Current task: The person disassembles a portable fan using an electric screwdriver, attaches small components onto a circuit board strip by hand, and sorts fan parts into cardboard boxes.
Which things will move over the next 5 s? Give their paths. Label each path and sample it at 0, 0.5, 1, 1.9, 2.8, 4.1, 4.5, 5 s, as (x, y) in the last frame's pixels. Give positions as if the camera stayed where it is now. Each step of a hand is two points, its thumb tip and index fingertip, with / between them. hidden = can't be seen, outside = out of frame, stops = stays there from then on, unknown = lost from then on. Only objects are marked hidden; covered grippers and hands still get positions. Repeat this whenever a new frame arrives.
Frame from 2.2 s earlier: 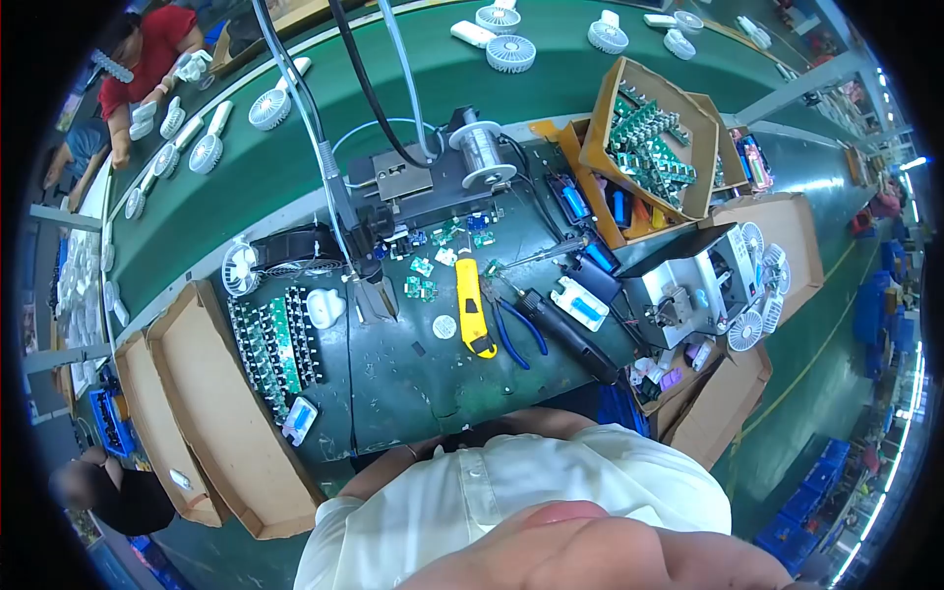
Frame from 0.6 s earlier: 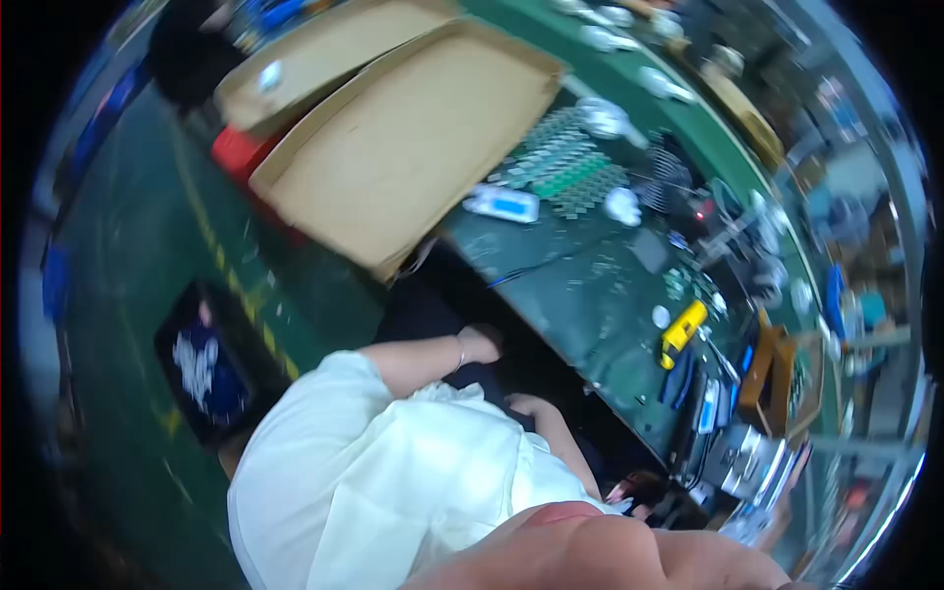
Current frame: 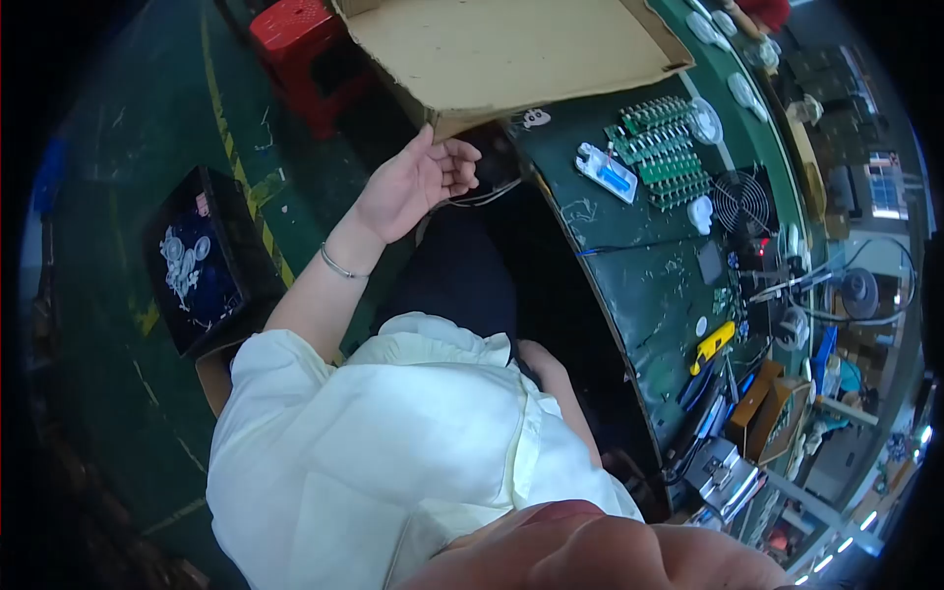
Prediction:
green circuit board strip: hidden hidden hidden (674, 372) (694, 396) (697, 383) (704, 380) (719, 366)
thin solder wire: hidden hidden hidden hidden hidden (732, 352) (736, 350) (769, 363)
left hand: (426, 129)/(474, 158) (642, 216)/(640, 199) (640, 158)/(639, 139) (711, 322)/(689, 329) (719, 366)/(709, 371) (732, 344)/(720, 355) (734, 338)/(722, 350) (738, 325)/(723, 342)
right hand: (513, 355)/(508, 349) (527, 348)/(530, 338) (571, 413)/(574, 393) (746, 358)/(758, 371) (770, 370)/(767, 361) (737, 355)/(736, 351) (740, 352)/(737, 352) (771, 369)/(766, 369)

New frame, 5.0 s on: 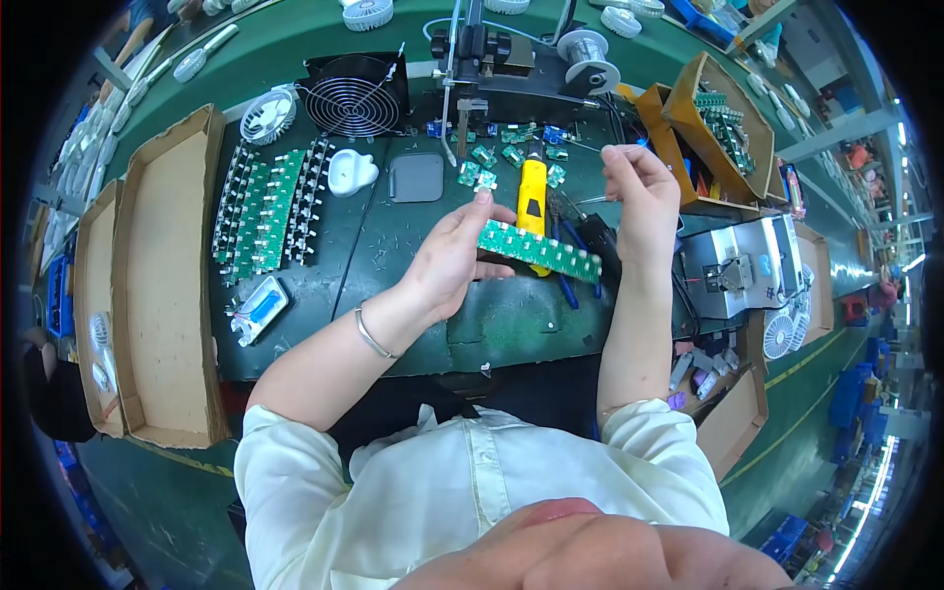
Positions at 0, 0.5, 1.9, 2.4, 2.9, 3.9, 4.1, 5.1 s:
green circuit board strip: (538, 251) (543, 284) (510, 245) (479, 236) (485, 231) (519, 215) (518, 211) (503, 191)
thin solder wire: (593, 149) (620, 140) hidden (574, 220) (577, 223) (576, 136) (599, 155) (570, 161)
left hand: (489, 195)/(513, 220) (533, 335)/(566, 300) (545, 281)/(551, 249) (522, 243)/(525, 240) (518, 236)/(528, 230) (504, 218)/(522, 214) (507, 215)/(526, 217) (506, 204)/(522, 202)
right hand: (604, 152)/(603, 157) (634, 148)/(631, 151) (836, 85)/(827, 85) (576, 221)/(577, 224) (585, 233)/(583, 231) (582, 140)/(583, 142) (563, 170)/(566, 171) (525, 191)/(531, 192)

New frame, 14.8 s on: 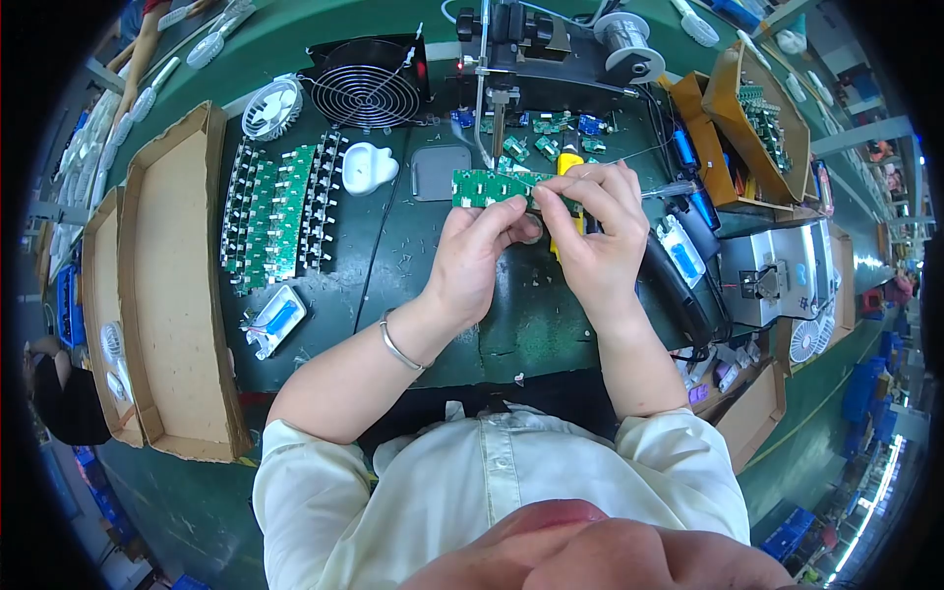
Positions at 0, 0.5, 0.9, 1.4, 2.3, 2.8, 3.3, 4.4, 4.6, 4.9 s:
green circuit board strip: (518, 189) (520, 191) (516, 190) (510, 189) (503, 191) (501, 190) (500, 188) (489, 189) stops
thin solder wire: (599, 171) (603, 169) (599, 173) (597, 172) (592, 173) (587, 167) (583, 170) (577, 164) stops
left hand: (513, 199)/(532, 206) (507, 197)/(525, 204) (505, 196)/(522, 198) (499, 197)/(519, 197) (490, 195)/(512, 194) (487, 195)/(510, 193) (488, 193)/(511, 195) (471, 193)/(497, 192) stops

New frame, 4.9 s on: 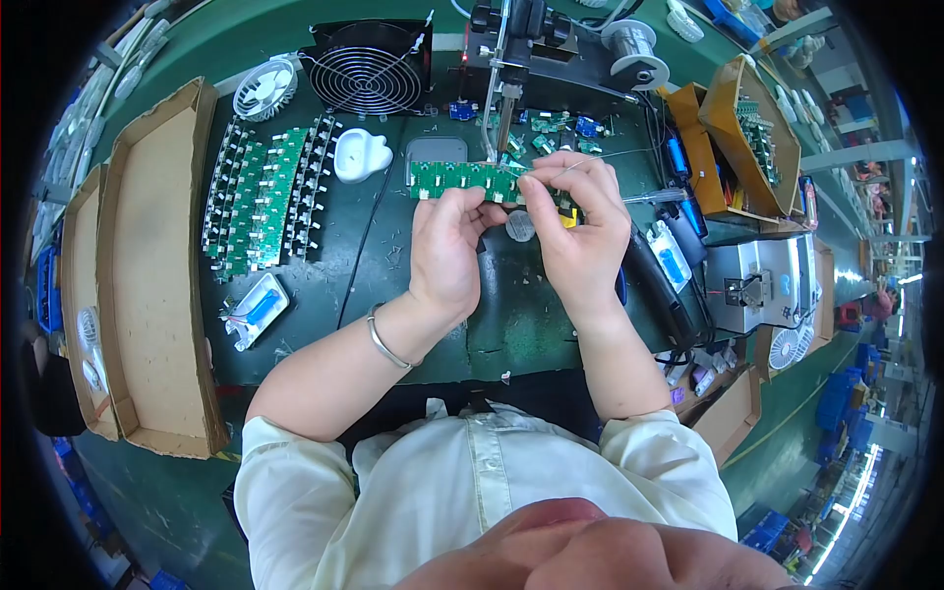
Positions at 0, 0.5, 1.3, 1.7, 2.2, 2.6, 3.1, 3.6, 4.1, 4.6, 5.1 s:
thin solder wire: (575, 165) (577, 166) (574, 164) (574, 165) (583, 170) (588, 175) (612, 158) (622, 182) (625, 174) (608, 174) (601, 171)
left hand: (471, 186)/(497, 184) (469, 187)/(492, 184) (463, 185)/(485, 182) (463, 185)/(488, 184) (516, 196)/(530, 198) (505, 183)/(512, 197) (517, 201)/(522, 204) (508, 196)/(512, 200) (496, 199)/(502, 208) (489, 204)/(496, 216) (483, 198)/(494, 209)
right hand: (531, 186)/(538, 182) (534, 187)/(540, 183) (525, 184)/(532, 179) (522, 185)/(530, 179) (537, 191)/(543, 185) (537, 209)/(546, 201) (543, 204)/(550, 170) (536, 226)/(538, 213) (562, 188)/(565, 181) (538, 190)/(546, 184) (536, 186)/(544, 179)

